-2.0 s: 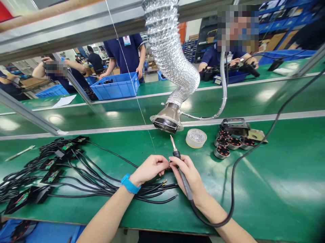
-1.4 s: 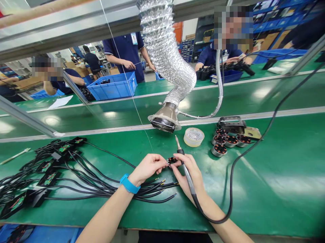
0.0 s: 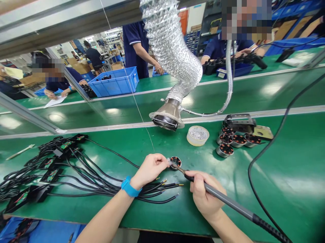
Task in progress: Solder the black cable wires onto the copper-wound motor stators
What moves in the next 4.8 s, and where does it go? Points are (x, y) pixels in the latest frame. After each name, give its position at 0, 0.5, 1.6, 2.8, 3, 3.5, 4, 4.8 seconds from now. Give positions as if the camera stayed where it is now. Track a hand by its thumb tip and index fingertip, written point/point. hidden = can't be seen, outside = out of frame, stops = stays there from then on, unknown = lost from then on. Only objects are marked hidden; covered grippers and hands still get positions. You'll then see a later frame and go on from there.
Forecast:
soldering iron: (213, 191) (210, 189) (191, 169) (192, 168) (192, 170) (191, 170) (190, 164) (188, 165)
copper-wound motor stator: (175, 163) (175, 163) (183, 166) (186, 167) (186, 168) (185, 166) (184, 163) (184, 164)
black cable with circuit board: (115, 153) (115, 153) (112, 151) (114, 156) (115, 159) (115, 159) (106, 153) (106, 152)
thin solder wire: (134, 96) (134, 96) (132, 94) (142, 93) (138, 106) (136, 101) (132, 92) (134, 90)
left hand: (169, 163)/(169, 168) (169, 163)/(169, 168) (164, 151)/(163, 155) (182, 167)/(175, 170) (181, 168)/(176, 169) (184, 167)/(176, 169) (181, 167)/(178, 165) (175, 167)/(171, 166)
right hand: (196, 173)/(187, 173) (192, 170)/(185, 167) (181, 169)/(178, 156) (186, 172)/(182, 157) (187, 175)/(183, 159) (187, 172)/(181, 160) (180, 161)/(176, 152) (178, 162)/(173, 153)

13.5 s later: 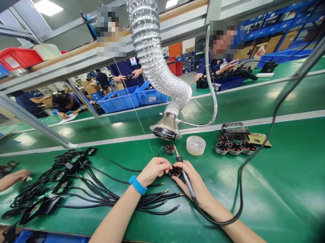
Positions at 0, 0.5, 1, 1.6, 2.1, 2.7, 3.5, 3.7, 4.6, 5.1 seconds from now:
soldering iron: (185, 175) (186, 175) (186, 175) (177, 173) (171, 164) (160, 168) (172, 168) (172, 169) (191, 179) (196, 175)
copper-wound motor stator: (175, 171) (176, 171) (174, 170) (167, 171) stops
black cable with circuit board: (111, 178) (111, 178) (112, 177) (108, 169) (106, 171) (104, 171) (105, 171) (107, 171) (112, 171) (112, 171)
thin solder wire: (136, 112) (134, 110) (135, 112) (139, 104) (134, 107) (130, 108) (138, 103) (134, 108) (135, 112) (135, 112)
left hand: (172, 164)/(171, 169) (173, 173)/(173, 178) (160, 186)/(159, 186) (161, 168)/(162, 167) (158, 164)/(158, 164) (149, 156)/(150, 160) (158, 167)/(158, 170) stops
right hand: (176, 175)/(174, 167) (176, 175)/(174, 166) (176, 175)/(175, 165) (167, 173)/(164, 162) (158, 162)/(161, 156) (151, 161)/(152, 160) (161, 165)/(162, 160) (161, 167)/(162, 162) (176, 172)/(170, 169) (179, 168)/(173, 167)

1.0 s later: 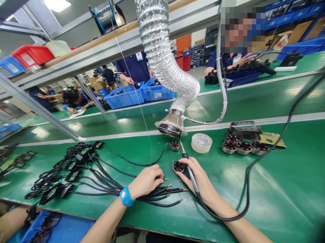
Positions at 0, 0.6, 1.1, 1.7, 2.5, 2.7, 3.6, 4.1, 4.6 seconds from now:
soldering iron: (190, 171) (180, 169) (175, 160) (164, 163) (176, 164) (176, 165) (195, 176) (200, 172) (199, 171)
copper-wound motor stator: (178, 167) (171, 167) stops
black cable with circuit board: (118, 169) (114, 162) (112, 163) (110, 164) (112, 164) (113, 164) (118, 164) stops
thin solder wire: (140, 108) (144, 101) (139, 103) (136, 104) (143, 100) (140, 104) (140, 108) stops
left hand: (164, 180)/(162, 180) (165, 163)/(165, 163) (162, 160)/(162, 160) (154, 152)/(154, 155) (162, 163)/(162, 166) (165, 164)/(164, 168) (164, 162)/(163, 165) stops
right hand: (180, 171)/(179, 162) (171, 169)/(168, 158) (162, 157)/(166, 152) (155, 156)/(156, 156) (165, 161)/(166, 156) (165, 163)/(166, 158) (180, 168)/(174, 165) (183, 164)/(177, 163) (182, 164)/(176, 163)

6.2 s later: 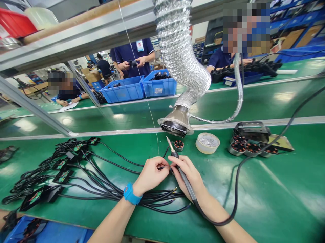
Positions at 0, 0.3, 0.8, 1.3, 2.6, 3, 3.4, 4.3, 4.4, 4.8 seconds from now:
soldering iron: (183, 176) (182, 179) (215, 187) (212, 185) (182, 177) (184, 180) (190, 181) (212, 194) (212, 193) (217, 192)
right hand: (176, 167)/(168, 156) (177, 171)/(170, 159) (195, 173)/(189, 174) (192, 172)/(186, 172) (175, 168)/(169, 157) (176, 172)/(171, 161) (181, 172)/(177, 161) (193, 179)/(186, 179) (194, 178)/(187, 179) (197, 176)/(190, 177)

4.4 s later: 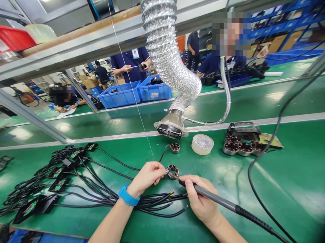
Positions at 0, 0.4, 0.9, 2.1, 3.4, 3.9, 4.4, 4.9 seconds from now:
soldering iron: (206, 193) (210, 192) (183, 180) (193, 180) (193, 178) (193, 178) (191, 177) (193, 179)
copper-wound motor stator: (173, 172) (173, 172) (173, 172) (184, 176) stops
left hand: (168, 171)/(165, 175) (168, 170)/(165, 174) (169, 170)/(165, 174) (184, 169)/(178, 169) (183, 177)/(176, 176) (181, 179)/(175, 178) (180, 178)/(173, 180) (186, 182)/(176, 179)
right hand: (188, 179)/(181, 180) (191, 177)/(184, 178) (174, 176)/(170, 162) (185, 178)/(182, 165) stops

